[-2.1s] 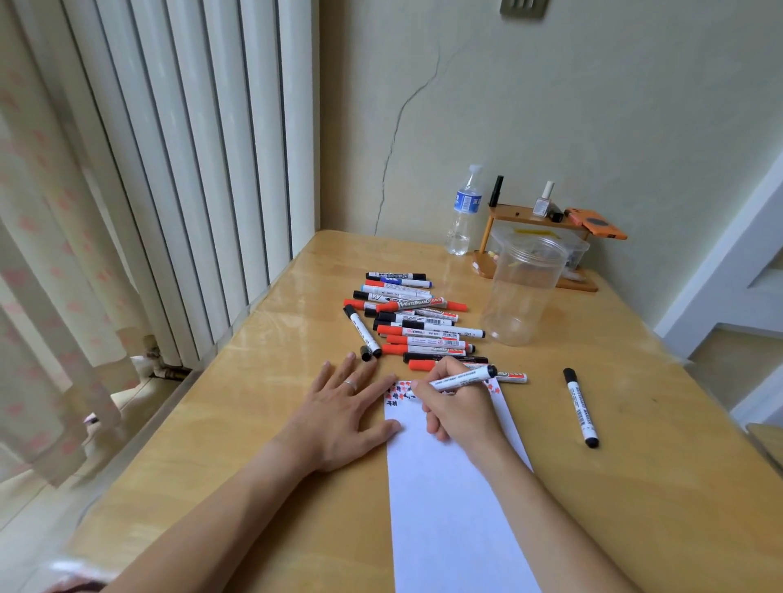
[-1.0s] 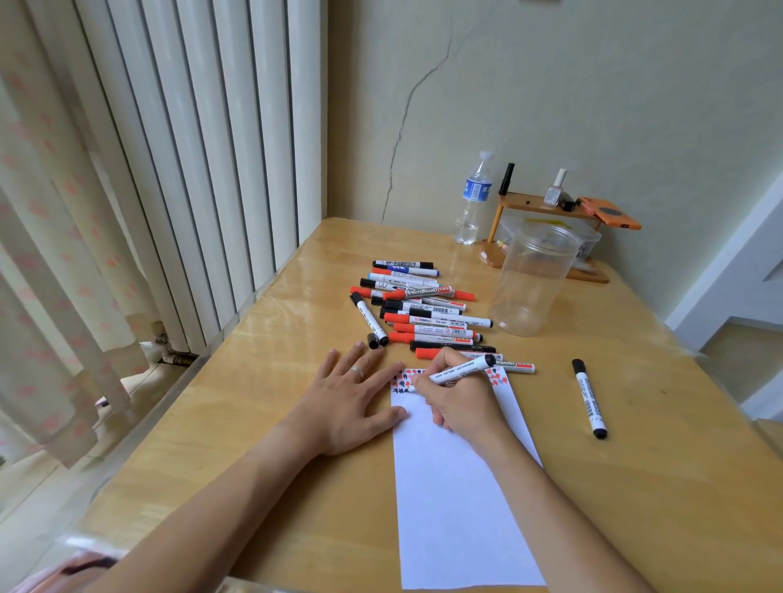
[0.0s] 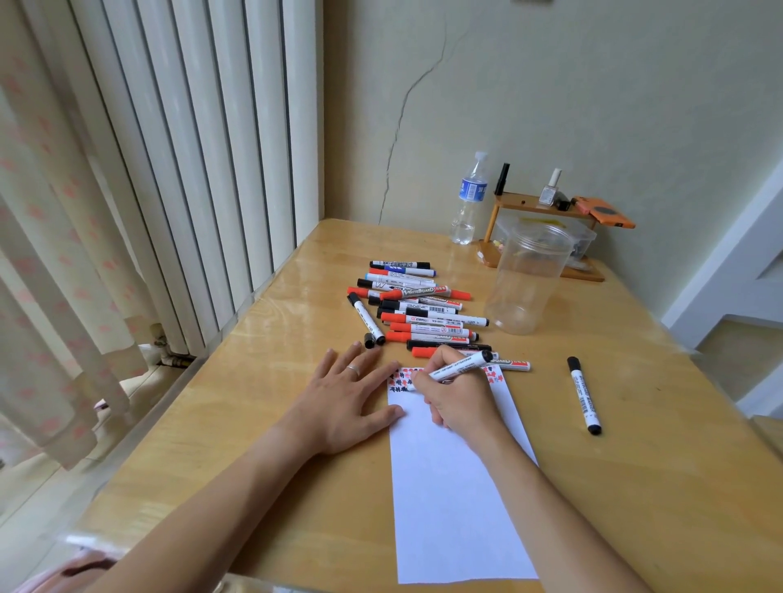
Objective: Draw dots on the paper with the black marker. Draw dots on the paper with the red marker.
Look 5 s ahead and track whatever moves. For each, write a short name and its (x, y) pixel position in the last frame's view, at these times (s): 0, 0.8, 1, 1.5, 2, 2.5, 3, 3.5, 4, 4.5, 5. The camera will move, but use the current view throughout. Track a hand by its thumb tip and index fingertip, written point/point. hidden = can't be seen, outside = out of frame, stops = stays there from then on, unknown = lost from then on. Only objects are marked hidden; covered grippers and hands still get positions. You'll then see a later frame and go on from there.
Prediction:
white marker with black ends: (453, 368) (456, 368) (460, 365) (461, 363) (443, 367) (421, 369) (410, 383) (416, 387) (519, 353) (535, 370) (552, 387)
black marker cap: (368, 340) (367, 347) (367, 349) (366, 354) (376, 368) (375, 362) (422, 350) (466, 339) (507, 328) (523, 340) (539, 353)
red marker with white barrel: (500, 364) (500, 364) (500, 364) (500, 364) (500, 364) (500, 364) (500, 364) (500, 364) (500, 364) (500, 364) (449, 356)
red marker cap: hidden hidden hidden hidden hidden hidden (458, 360) (458, 360) (458, 360) (458, 360) (421, 355)
left hand: (398, 404)/(397, 357) (356, 351)/(379, 337) (365, 351)/(375, 351) (382, 360)/(371, 352) (387, 382)/(380, 365) (389, 370)/(386, 359) (393, 342)/(383, 383) (396, 344)/(378, 389) (411, 378)/(408, 366) (416, 388)/(420, 376) (404, 365)/(404, 339)
right hand: (416, 374)/(435, 382) (421, 368)/(427, 366) (432, 364)/(429, 365) (433, 365)/(433, 365) (420, 368)/(425, 368) (430, 353)/(429, 350) (404, 391)/(406, 379) (403, 387)/(406, 381) (518, 358)/(525, 365) (521, 369)/(515, 356) (460, 362)/(457, 356)

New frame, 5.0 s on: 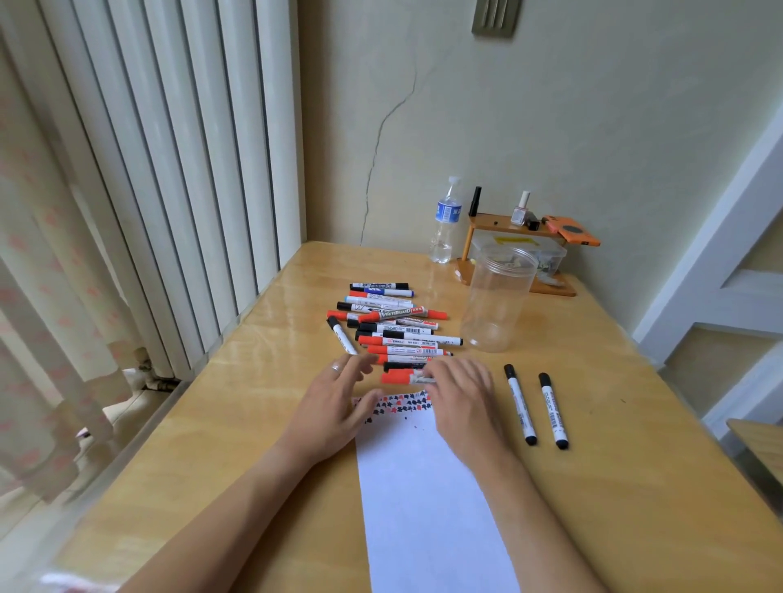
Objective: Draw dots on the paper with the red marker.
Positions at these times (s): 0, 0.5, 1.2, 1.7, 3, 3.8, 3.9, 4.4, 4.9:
red marker with white barrel: (418, 379) (394, 380) (398, 382) (401, 383) (412, 400) (403, 404) stops
red marker cap: (395, 378) (381, 379) (366, 380) (356, 381) (358, 369) stops
left hand: (378, 388)/(378, 363) (378, 383)/(375, 371) (381, 385)/(370, 404) (366, 379)/(361, 380) (373, 440)/(369, 377) (373, 441)/(376, 385) stops
right hand: (433, 383)/(429, 378) (427, 385)/(411, 375) (378, 406)/(396, 409) (406, 382)/(410, 387) (390, 396)/(397, 398) (385, 405)/(399, 412) stops

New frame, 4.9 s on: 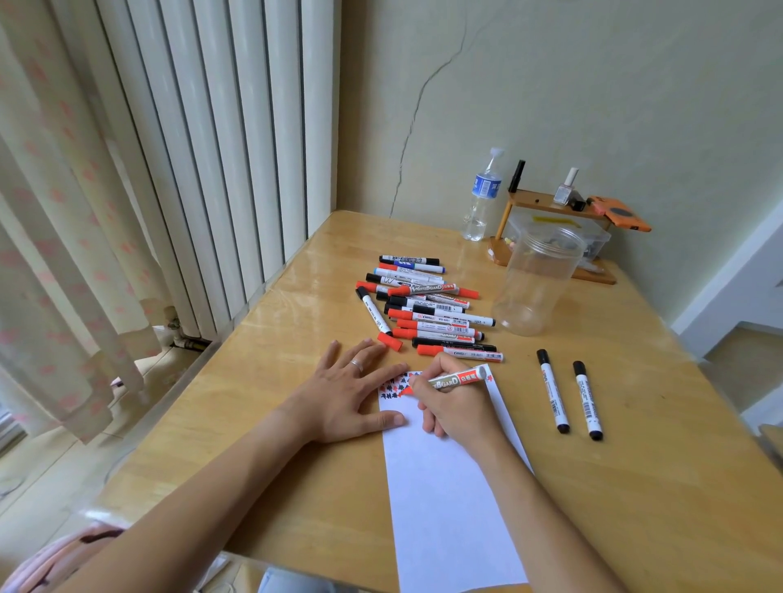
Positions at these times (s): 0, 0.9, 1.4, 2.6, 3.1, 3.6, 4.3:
red marker with white barrel: (451, 380) (461, 373) (446, 378) (419, 382) (416, 387) (406, 388) (476, 354)
red marker cap: (389, 341) (389, 341) (377, 359) (393, 374) (392, 380) (392, 385) (464, 335)
left hand: (402, 414)/(406, 359) (376, 364)/(381, 328) (372, 362)/(385, 342) (390, 372)/(393, 372) (384, 379)/(397, 374) (387, 382)/(400, 375) (399, 384)/(402, 359)
right hand: (414, 378)/(428, 388) (430, 362)/(434, 356) (421, 369)/(431, 367) (413, 387)/(416, 380) (408, 387)/(415, 385) (407, 386)/(418, 399) (470, 355)/(478, 357)

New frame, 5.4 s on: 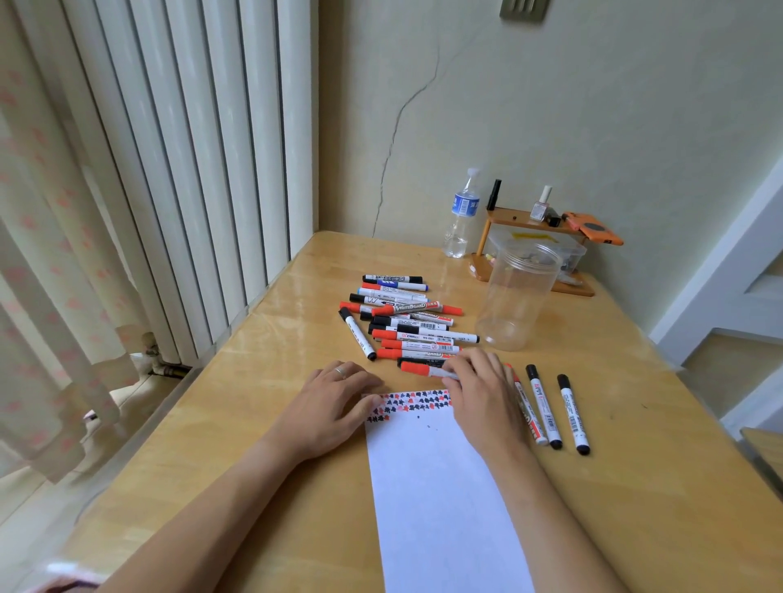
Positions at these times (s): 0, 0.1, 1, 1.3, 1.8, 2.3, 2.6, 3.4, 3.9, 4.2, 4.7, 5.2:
red marker with white barrel: (437, 372) (417, 377) (381, 396) (424, 373) (424, 366) (458, 399) (453, 399) (438, 396) stops
red marker cap: (415, 368) (394, 376) (373, 394) (358, 380) (356, 369) (354, 358) stops
left hand: (378, 394)/(386, 384) (378, 391)/(380, 369) (368, 385)/(362, 397) (359, 382)/(366, 369) (368, 398)/(363, 394) (385, 424)/(386, 386) (387, 443)/(385, 380) stops
right hand: (449, 380)/(451, 374) (433, 382)/(433, 378) (382, 400)/(385, 391) (429, 384)/(424, 358) (443, 387)/(427, 355) (429, 378)/(426, 374) (414, 389)/(421, 393) (405, 403)/(415, 409) stops

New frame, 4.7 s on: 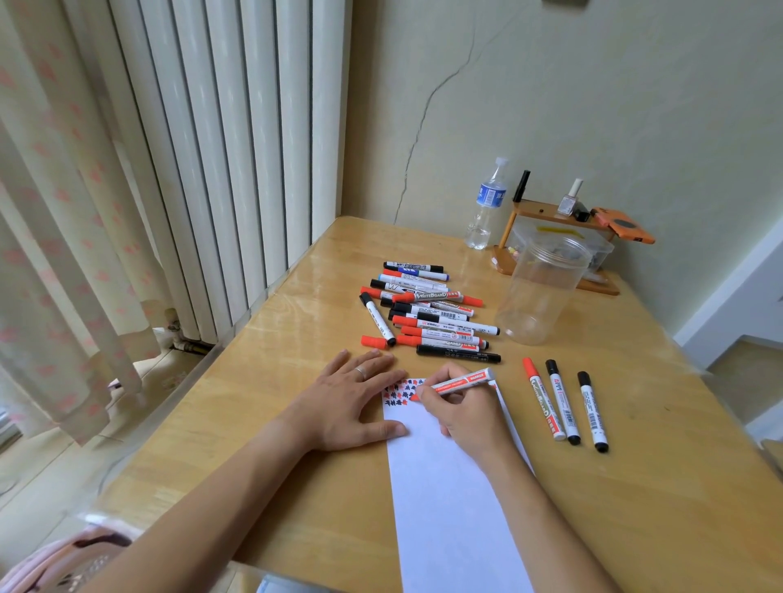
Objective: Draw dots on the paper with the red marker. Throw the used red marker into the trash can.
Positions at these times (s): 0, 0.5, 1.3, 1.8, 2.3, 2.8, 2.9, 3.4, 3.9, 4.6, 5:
red marker with white barrel: (455, 384) (456, 384) (462, 385) (456, 388) (433, 379) (428, 389) (428, 392) (428, 394) (475, 401) outside outside
red marker cap: (374, 342) (374, 342) (377, 343) (392, 373) (393, 369) (399, 378) (400, 384) (400, 385) (457, 385) outside outside
left hand: (403, 423)/(405, 364) (403, 424)/(404, 365) (377, 348)/(381, 335) (395, 377)/(399, 371) (389, 373)/(399, 367) (397, 376)/(401, 373) (396, 383)/(402, 377) (396, 387)/(405, 381) (401, 383)/(413, 364) outside outside
right hand: (420, 385)/(431, 395) (423, 386)/(434, 394) (431, 381)/(432, 378) (431, 378)/(440, 382) (439, 368)/(420, 369) (421, 398)/(426, 389) (423, 397)/(429, 392) (416, 397)/(426, 394) (476, 411)/(489, 412) outside outside

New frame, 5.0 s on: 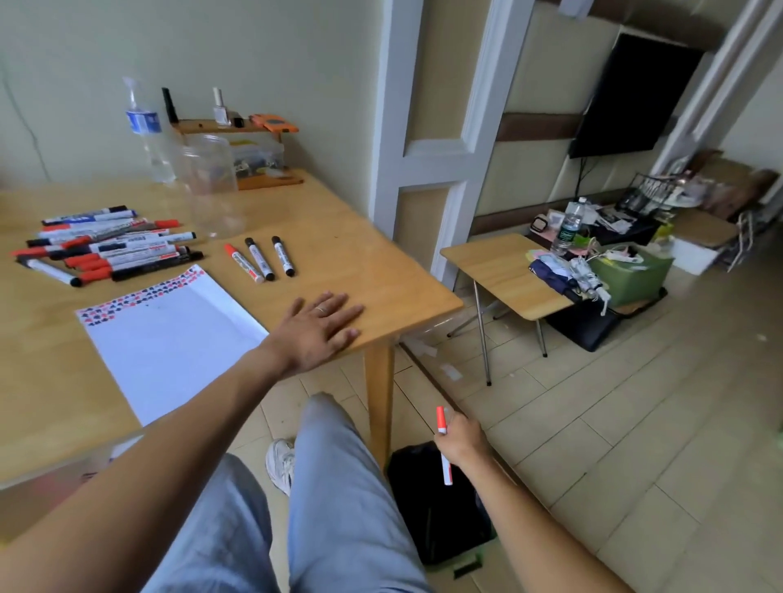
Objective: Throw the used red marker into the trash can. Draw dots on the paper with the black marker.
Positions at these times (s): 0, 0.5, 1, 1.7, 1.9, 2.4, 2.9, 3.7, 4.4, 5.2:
all-black marker: (157, 265) (157, 265) (157, 265) (149, 266) (150, 271) (131, 274) (121, 282) (165, 268) (156, 270) (144, 281)
black marker cap: (124, 274) (124, 274) (124, 274) (122, 273) (124, 278) (111, 281) (93, 290) (64, 305) hidden hidden
left hand: (354, 327)/(361, 302) (355, 327)/(358, 305) (293, 281)/(297, 286) (107, 287)/(112, 284) (110, 293)/(115, 291) (106, 274)/(108, 274) (103, 270)/(113, 275) (58, 306)/(59, 297) (86, 300)/(85, 295) (107, 318)/(87, 295)
right hand: (438, 435)/(444, 433) (451, 394)/(454, 396) (335, 245)/(337, 249) (171, 269)/(162, 260) (175, 273)/(163, 263) (144, 269)/(134, 262) (117, 278)/(129, 281) (162, 253)/(127, 240) (109, 274)/(113, 277) (112, 288)/(121, 289)

